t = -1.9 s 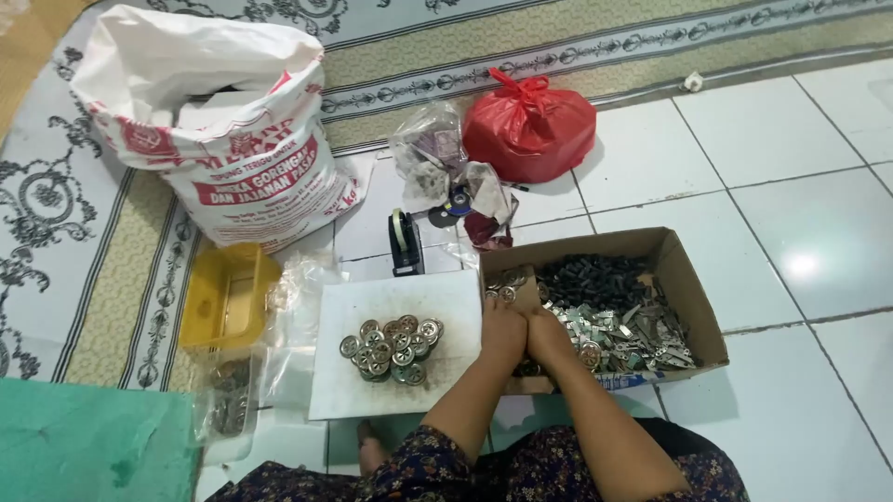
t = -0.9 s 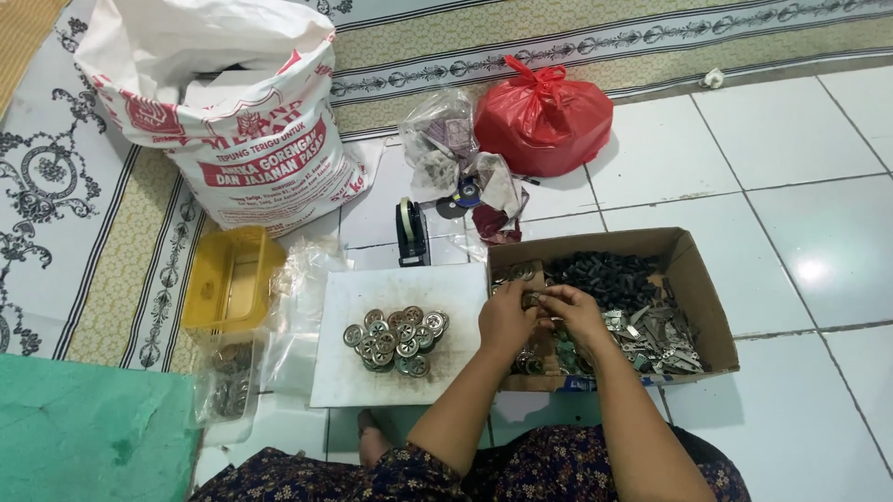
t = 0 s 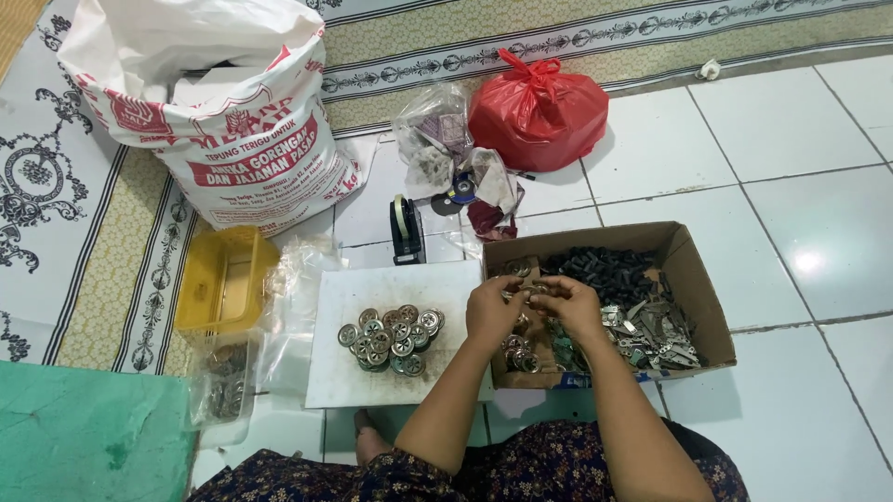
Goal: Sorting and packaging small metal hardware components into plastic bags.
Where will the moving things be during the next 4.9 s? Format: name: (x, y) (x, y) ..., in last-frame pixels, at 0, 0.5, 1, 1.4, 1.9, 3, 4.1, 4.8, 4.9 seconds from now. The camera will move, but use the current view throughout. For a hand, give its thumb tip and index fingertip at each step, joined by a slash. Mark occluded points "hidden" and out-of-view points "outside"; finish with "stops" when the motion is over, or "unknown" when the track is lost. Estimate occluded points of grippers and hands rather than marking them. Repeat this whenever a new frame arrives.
small clear plastic bag: hidden hidden hidden hidden hidden (286, 304) (317, 344) (318, 371) (327, 373)
stack of clear plastic bags: (296, 318) (296, 318) (296, 318) (296, 318) (296, 318) (289, 290) (258, 343) (268, 347) (268, 347)
handful of round metal discs: (527, 291) (509, 292) (395, 331) (387, 332) hidden hidden hidden hidden hidden
left hand: (521, 297)/(518, 286) (499, 295)/(496, 288) (380, 322)/(377, 315) (360, 324)/(356, 313) (267, 332)/(262, 319) (254, 356)/(257, 351) (216, 349)/(224, 344) (315, 376)/(311, 366) (318, 391)/(316, 368)
right hand: (533, 299)/(539, 283) (514, 297)/(518, 288) (398, 322)/(403, 319) (397, 316)/(407, 303) (299, 322)/(309, 305) (289, 338)/(295, 338) (297, 335)/(297, 332) (303, 415)/(306, 349) (328, 411)/(328, 382)

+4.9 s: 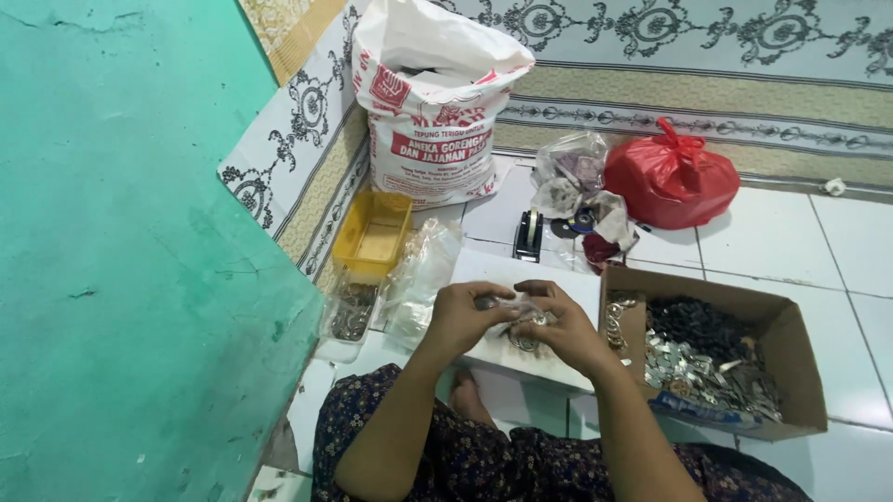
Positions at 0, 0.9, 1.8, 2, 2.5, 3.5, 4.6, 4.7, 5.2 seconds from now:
small clear plastic bag: (518, 307) (530, 329) (513, 303) (517, 304) (500, 291) (497, 296) (483, 293) (485, 293) (480, 272)
bunch of round metal discs: hidden hidden hidden hidden hidden hidden (503, 310) (503, 310) (531, 268)
left hand: (511, 317)/(509, 300) (509, 315)/(493, 304) (490, 305)/(488, 301) (502, 304)/(505, 301) (487, 300)/(480, 291) (483, 301)/(493, 308) (471, 303)/(470, 295) (471, 302)/(468, 293) (463, 274)/(475, 262)
right hand: (510, 337)/(511, 316) (555, 316)/(565, 328) (501, 329)/(526, 335) (524, 301)/(534, 308) (512, 300)/(518, 259) (510, 300)/(514, 253) (507, 322)/(499, 306) (507, 321)/(502, 304) (530, 274)/(532, 264)

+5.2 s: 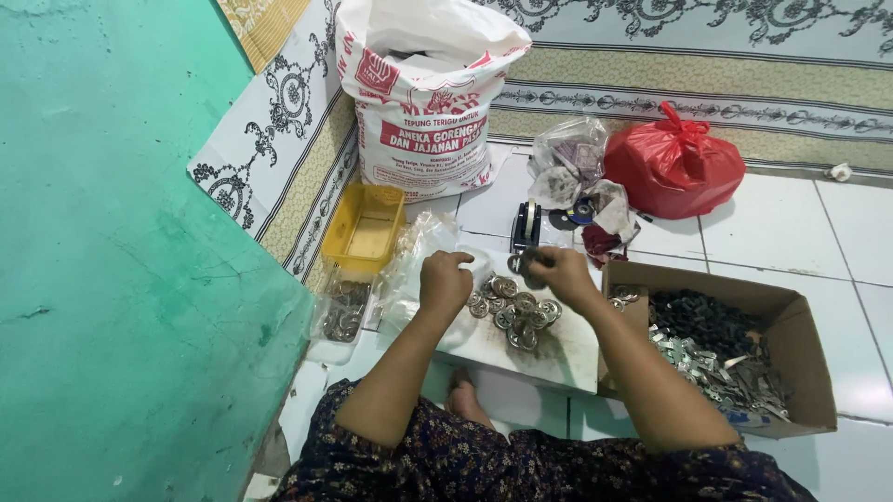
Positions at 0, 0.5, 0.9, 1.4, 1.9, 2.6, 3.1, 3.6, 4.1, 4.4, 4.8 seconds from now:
small clear plastic bag: (474, 271) (492, 263) (490, 263) (493, 264) (502, 275) (479, 293) (489, 291) (493, 290) (490, 259) (493, 267) (496, 273)
bunch of round metal discs: (527, 265) (503, 243) (503, 248) (505, 255) hidden hidden hidden hidden hidden hidden hidden
bunch of round metal discs: hidden hidden hidden hidden hidden (526, 299) (522, 304) (544, 273) (506, 242) (507, 245) (505, 257)
left hand: (456, 273)/(468, 260) (508, 265)/(493, 251) (502, 266)/(490, 248) (502, 268)/(493, 243) (503, 285)/(504, 261) (474, 301)/(474, 278) (481, 300)/(483, 277) (487, 300)/(487, 279) (501, 266)/(492, 244) (495, 269)/(494, 242) (498, 281)/(496, 247)
right hand: (527, 272)/(528, 261) (508, 251)/(504, 232) (511, 262)/(506, 245) (508, 260)/(513, 246) (508, 279)/(521, 251) (511, 314)/(530, 288) (522, 320)/(524, 305) (542, 276)/(555, 262) (506, 261)/(502, 239) (517, 254)/(514, 240) (498, 264)/(507, 247)

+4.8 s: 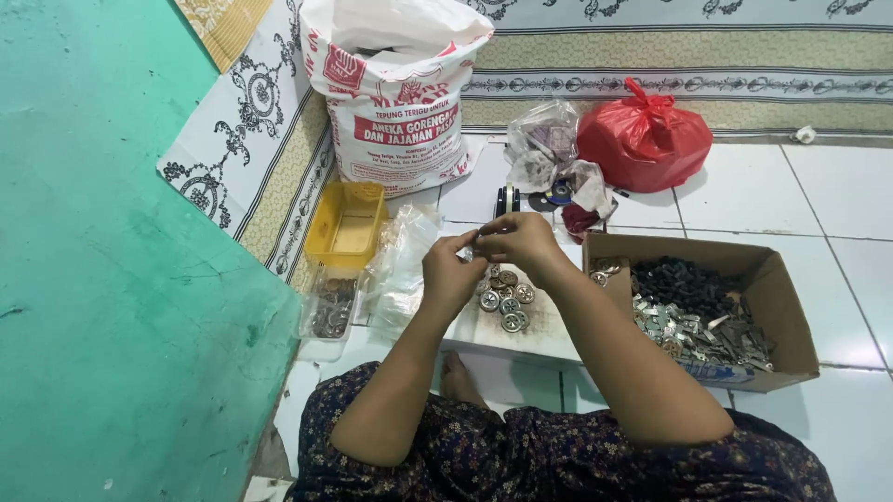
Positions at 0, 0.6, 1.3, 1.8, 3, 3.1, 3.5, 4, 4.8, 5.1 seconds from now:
small clear plastic bag: (476, 257) (466, 277) (464, 280) (466, 284) (496, 272) (504, 276) (476, 270) (472, 279) (465, 279) (452, 287)
bunch of round metal discs: hidden (492, 278) (492, 281) (505, 282) (501, 212) (500, 218) (492, 226) (481, 234) (464, 248) hidden
left hand: (478, 264)/(474, 232) (461, 272)/(459, 240) (454, 259)/(432, 234) (455, 258)/(436, 241) (487, 227)/(476, 196) (484, 230)/(469, 203) (473, 225)/(452, 194) (465, 247)/(454, 249) (448, 247)/(453, 250) (447, 248)/(449, 248)
right hand: (475, 247)/(484, 231) (484, 299)/(499, 269) (481, 305)/(499, 272) (498, 292)/(503, 271) (492, 227)/(499, 217) (497, 238)/(499, 221) (492, 239)/(485, 222) (488, 251)/(481, 244) (486, 244)/(484, 243) (476, 248)/(471, 250)

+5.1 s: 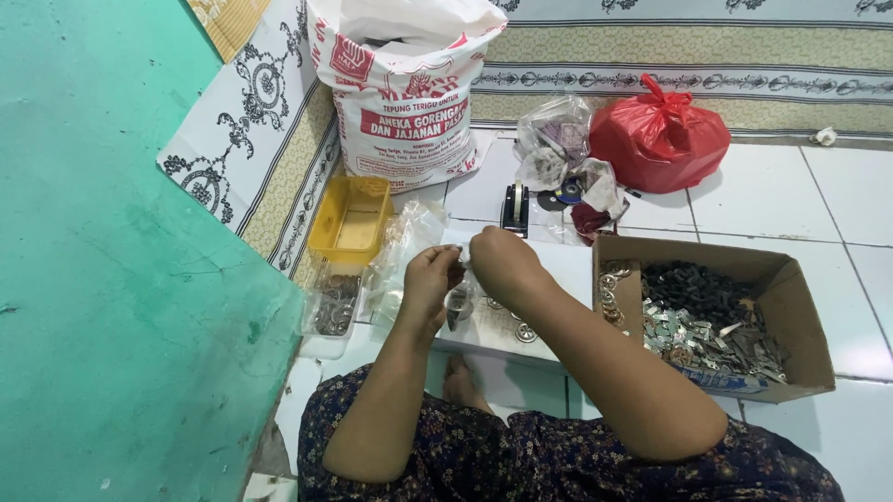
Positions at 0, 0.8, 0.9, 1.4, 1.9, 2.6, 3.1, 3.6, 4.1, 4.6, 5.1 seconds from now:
small clear plastic bag: (459, 293) (462, 278) (464, 278) (480, 289) (480, 297) (493, 292) (491, 301) (491, 293) (477, 290) (498, 298) (498, 298)
bunch of round metal discs: hidden hidden hidden (507, 285) (538, 233) (501, 242) (499, 257) hidden hidden hidden hidden
bunch of round metal discs: hidden hidden hidden hidden (522, 306) (522, 306) (522, 306) (522, 306) (506, 301) (525, 303) (546, 237)
left hand: (455, 252)/(457, 252) (440, 251)/(441, 249) (445, 252)/(445, 251) (463, 261)/(464, 263) (475, 254)/(472, 260) (484, 252)/(479, 249) (481, 257)/(478, 254) (477, 256)/(473, 251) (470, 264)/(466, 259) (480, 267)/(477, 264) (482, 261)/(479, 267)
right hand: (486, 253)/(480, 254) (492, 292)/(489, 277) (494, 289)/(492, 279) (494, 289)/(511, 272) (525, 226)/(539, 215) (503, 231)/(516, 224) (501, 275)/(494, 259) (494, 259)/(485, 233) (525, 337)/(502, 293) (524, 315)/(521, 297) (537, 231)/(552, 220)

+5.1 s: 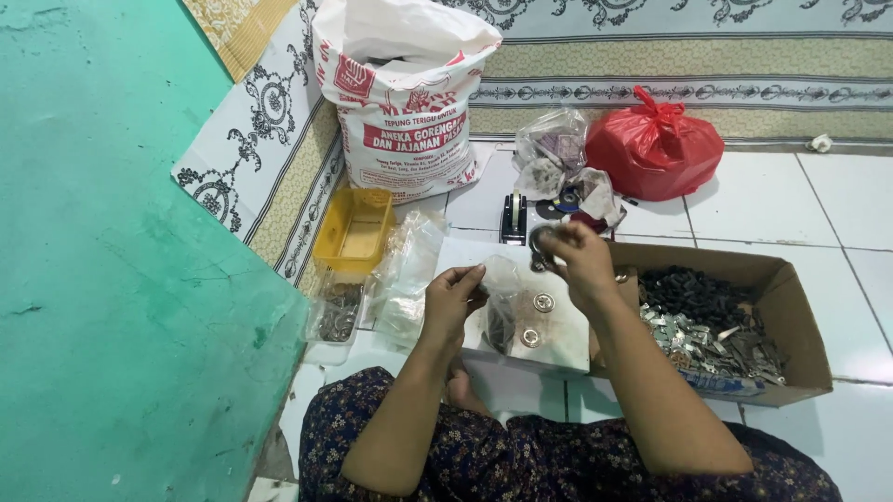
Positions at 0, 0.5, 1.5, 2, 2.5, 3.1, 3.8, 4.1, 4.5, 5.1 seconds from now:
small clear plastic bag: (500, 304) (488, 295) (465, 301) (442, 287) (437, 296) (466, 287) (475, 298) (478, 300) (487, 302) (505, 305)
bunch of round metal discs: (546, 244) (489, 258) hidden hidden hidden hidden hidden hidden hidden hidden
bunch of round metal discs: hidden hidden hidden (493, 293) (487, 301) (507, 310) (514, 297) (543, 304) (536, 331) (526, 257)
left hand: (483, 269)/(481, 274) (468, 249)/(467, 251) (461, 254)/(459, 253) (427, 257)/(426, 258) (425, 264)/(424, 265) (449, 258)/(450, 259) (459, 263)/(459, 265) (466, 264)/(466, 264) (477, 266)/(475, 266) (501, 260)/(499, 258)
right hand: (537, 238)/(552, 227) (495, 266)/(496, 246) (471, 285)/(461, 265) (487, 250)/(481, 240) (494, 304)/(480, 297) (505, 311)/(498, 303) (515, 323)/(509, 297) (546, 321)/(543, 298) (531, 352)/(530, 324) (514, 262)/(534, 247)

